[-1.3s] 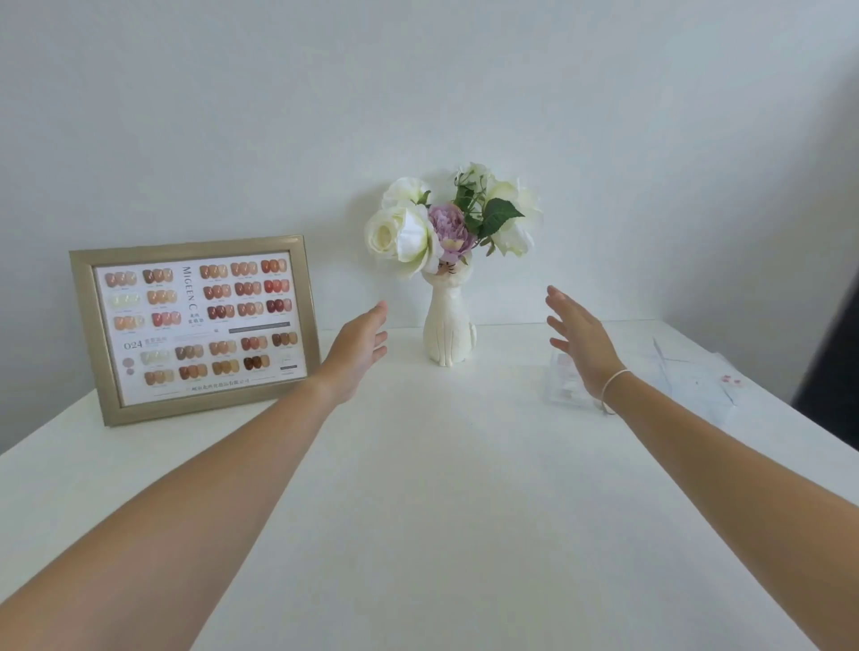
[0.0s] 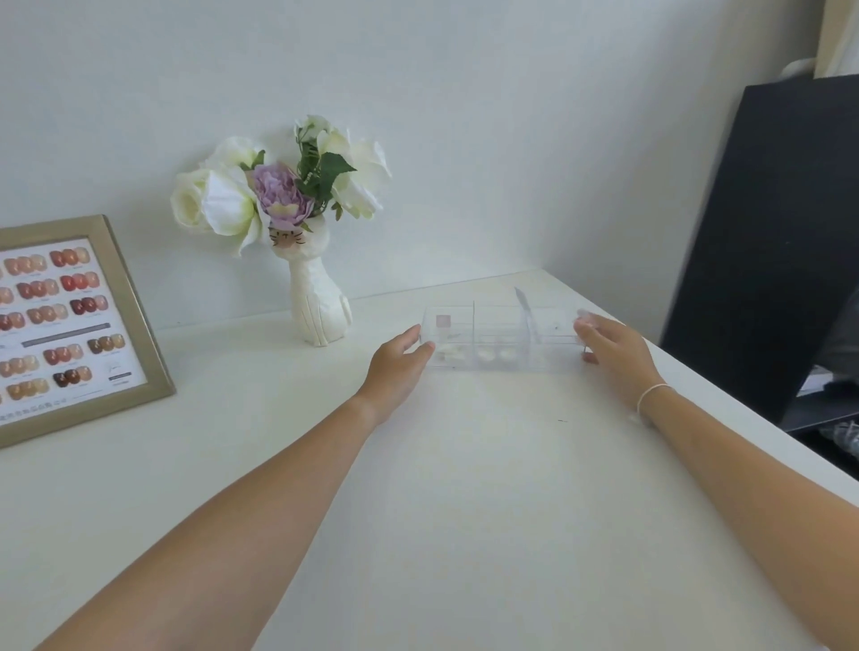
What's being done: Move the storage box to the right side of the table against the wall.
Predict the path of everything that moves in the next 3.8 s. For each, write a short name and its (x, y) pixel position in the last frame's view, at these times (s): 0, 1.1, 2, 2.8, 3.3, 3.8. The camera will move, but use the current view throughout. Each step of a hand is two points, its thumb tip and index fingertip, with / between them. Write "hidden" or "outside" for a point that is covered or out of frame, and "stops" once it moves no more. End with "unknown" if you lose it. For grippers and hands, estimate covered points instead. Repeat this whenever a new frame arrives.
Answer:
clear plastic storage box: (505, 337) (502, 336) (502, 334) (495, 329) (473, 306) (471, 300)
left hand: (435, 342)/(437, 329) (434, 335)/(426, 325) (421, 336)/(421, 319) (421, 334)/(414, 323) (411, 313)/(402, 304) (416, 304)/(407, 296)
right hand: (576, 322)/(565, 320) (550, 308)/(562, 310) (552, 309)/(568, 314) (559, 319)/(557, 307) (522, 287)/(527, 278) (522, 278)/(527, 270)

